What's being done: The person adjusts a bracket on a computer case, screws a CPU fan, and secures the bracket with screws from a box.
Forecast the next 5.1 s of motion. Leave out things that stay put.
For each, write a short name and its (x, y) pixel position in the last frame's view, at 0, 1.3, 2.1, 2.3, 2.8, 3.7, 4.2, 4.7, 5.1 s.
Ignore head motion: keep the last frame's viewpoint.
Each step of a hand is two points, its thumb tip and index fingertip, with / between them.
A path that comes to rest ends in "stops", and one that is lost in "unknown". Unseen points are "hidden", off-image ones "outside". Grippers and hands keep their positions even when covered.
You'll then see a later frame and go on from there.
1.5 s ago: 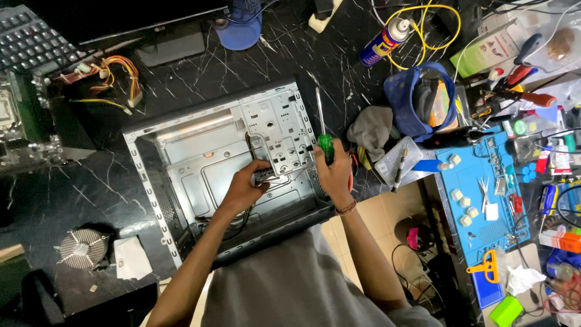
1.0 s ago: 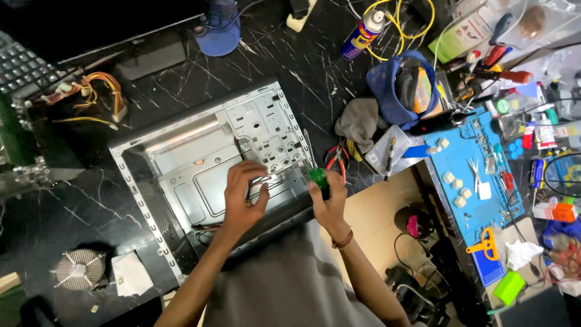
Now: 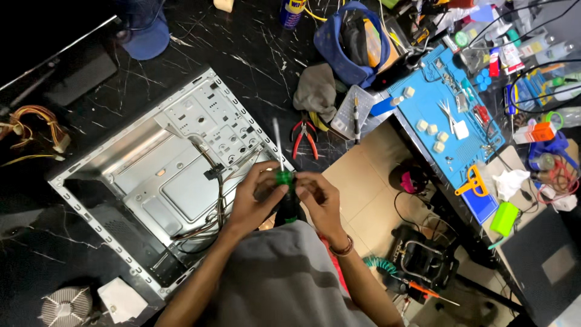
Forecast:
green and black screwdriver: (283, 173) (277, 157) (229, 195) (224, 207) (201, 224) (145, 286) outside outside (62, 320)
left hand: (285, 189)/(276, 164) (228, 190)/(238, 179) (166, 203)/(183, 192) (166, 210)/(174, 198) (139, 240)/(136, 239) (92, 309)/(108, 323) outside outside (74, 325)/outside
right hand: (298, 187)/(294, 176) (295, 134)/(299, 117) (255, 200)/(248, 189) (247, 215)/(248, 215) (226, 203)/(223, 208) (161, 287)/(167, 288) outside outside/(92, 322) outside

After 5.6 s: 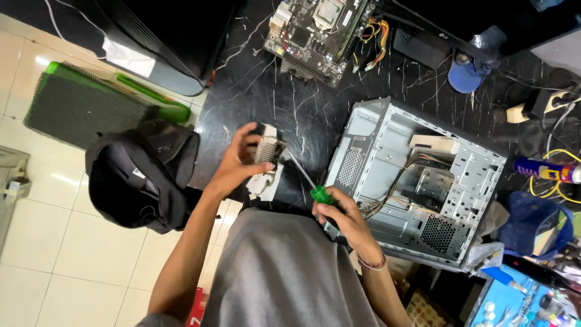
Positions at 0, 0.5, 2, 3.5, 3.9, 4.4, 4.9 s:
green and black screwdriver: (317, 191) (323, 203) (344, 214) (357, 209) (346, 211) (350, 201) (379, 227)
CPU cooler fan with round heatsink: (267, 150) (262, 152) (285, 151) (274, 145) (273, 140) stops
left hand: (276, 171)/(258, 126) (243, 170)/(259, 150) (284, 178)/(284, 133) (284, 171)/(263, 129) (282, 161)/(262, 125) (316, 168)/(322, 160) (357, 184)/(357, 188)
right hand: (319, 207)/(314, 204) (324, 218)/(320, 214) (347, 226)/(352, 207) (362, 220)/(357, 220) (353, 219)/(349, 221) (358, 213)/(351, 216) (375, 239)/(373, 233)

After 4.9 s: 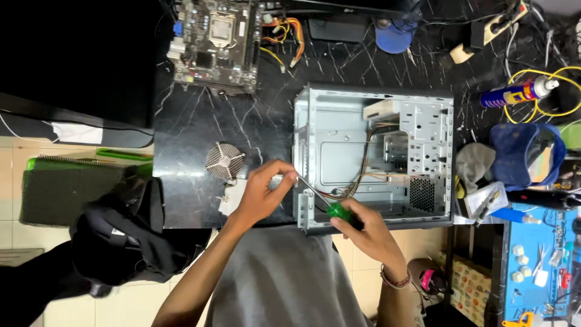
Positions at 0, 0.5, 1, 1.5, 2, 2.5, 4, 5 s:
green and black screwdriver: (332, 208) (403, 226) (459, 241) (495, 233) (532, 235) outside (566, 293) (550, 269)
left hand: (296, 175)/(296, 178) (355, 195)/(360, 202) (424, 206)/(428, 217) (481, 203)/(483, 200) (533, 227)/(527, 231) outside/(580, 256) (573, 294)/(563, 298) (552, 271)/(540, 275)
right hand: (334, 220)/(333, 215) (409, 235)/(403, 224) (464, 249)/(456, 240) (489, 241)/(482, 243) (532, 245)/(525, 246) (580, 262)/(567, 255) (574, 306)/(563, 302) (571, 280)/(563, 277)

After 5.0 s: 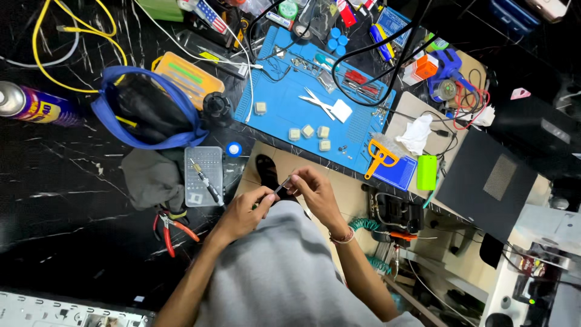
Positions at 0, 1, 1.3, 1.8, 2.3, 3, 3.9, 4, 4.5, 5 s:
green and black screwdriver: (271, 194) (264, 179) (265, 167) (262, 167) (261, 154) (258, 154) (282, 156) (283, 157) (280, 154) (239, 183)
small translucent screw box: (308, 132) (308, 132) (308, 132) (308, 132) (308, 132) (308, 132) (308, 132) (307, 132) (310, 135) (254, 161)
left hand: (272, 196)/(275, 204) (266, 177)/(269, 188) (270, 165)/(272, 179) (264, 162)/(270, 175) (261, 154)/(270, 158) (258, 153)/(266, 156) (285, 154)/(290, 162) (286, 155)/(290, 165) (300, 144)/(294, 131) (255, 170)/(251, 154)
right hand: (292, 176)/(289, 177) (299, 154)/(302, 145) (293, 147)/(295, 165) (285, 151)/(282, 151) (271, 122)/(267, 101) (270, 132)/(276, 134) (317, 137)/(313, 115) (312, 141)/(308, 124) (305, 146)/(310, 126) (262, 165)/(246, 145)

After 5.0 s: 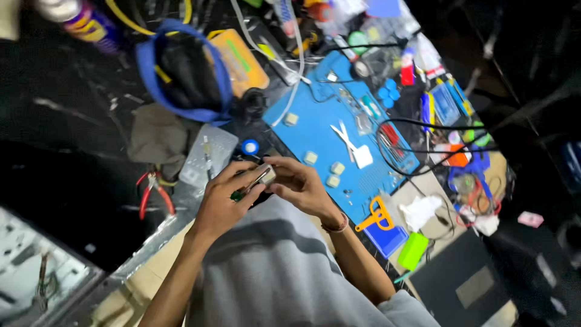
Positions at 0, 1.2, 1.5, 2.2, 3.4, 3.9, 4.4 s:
green and black screwdriver: (243, 191) outside outside outside outside outside outside
small translucent screw box: (267, 175) outside outside outside outside outside outside
left hand: (264, 186)/(268, 169) outside outside outside outside outside outside
right hand: (272, 183)/(266, 157) outside outside outside outside outside outside

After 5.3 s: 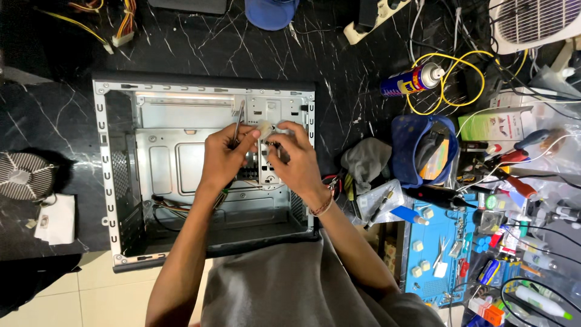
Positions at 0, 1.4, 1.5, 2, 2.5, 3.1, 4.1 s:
left hand: (258, 133)/(260, 132) (257, 133)/(260, 137) (257, 133)/(260, 137) (255, 132)/(257, 136) (257, 131)/(257, 127) (254, 132)/(248, 139) (260, 135)/(258, 130)
right hand: (273, 144)/(271, 140) (268, 145)/(269, 144) (267, 145)/(267, 144) (265, 142)/(267, 145) (282, 150)/(288, 145) (299, 146)/(295, 140) (299, 147)/(300, 146)

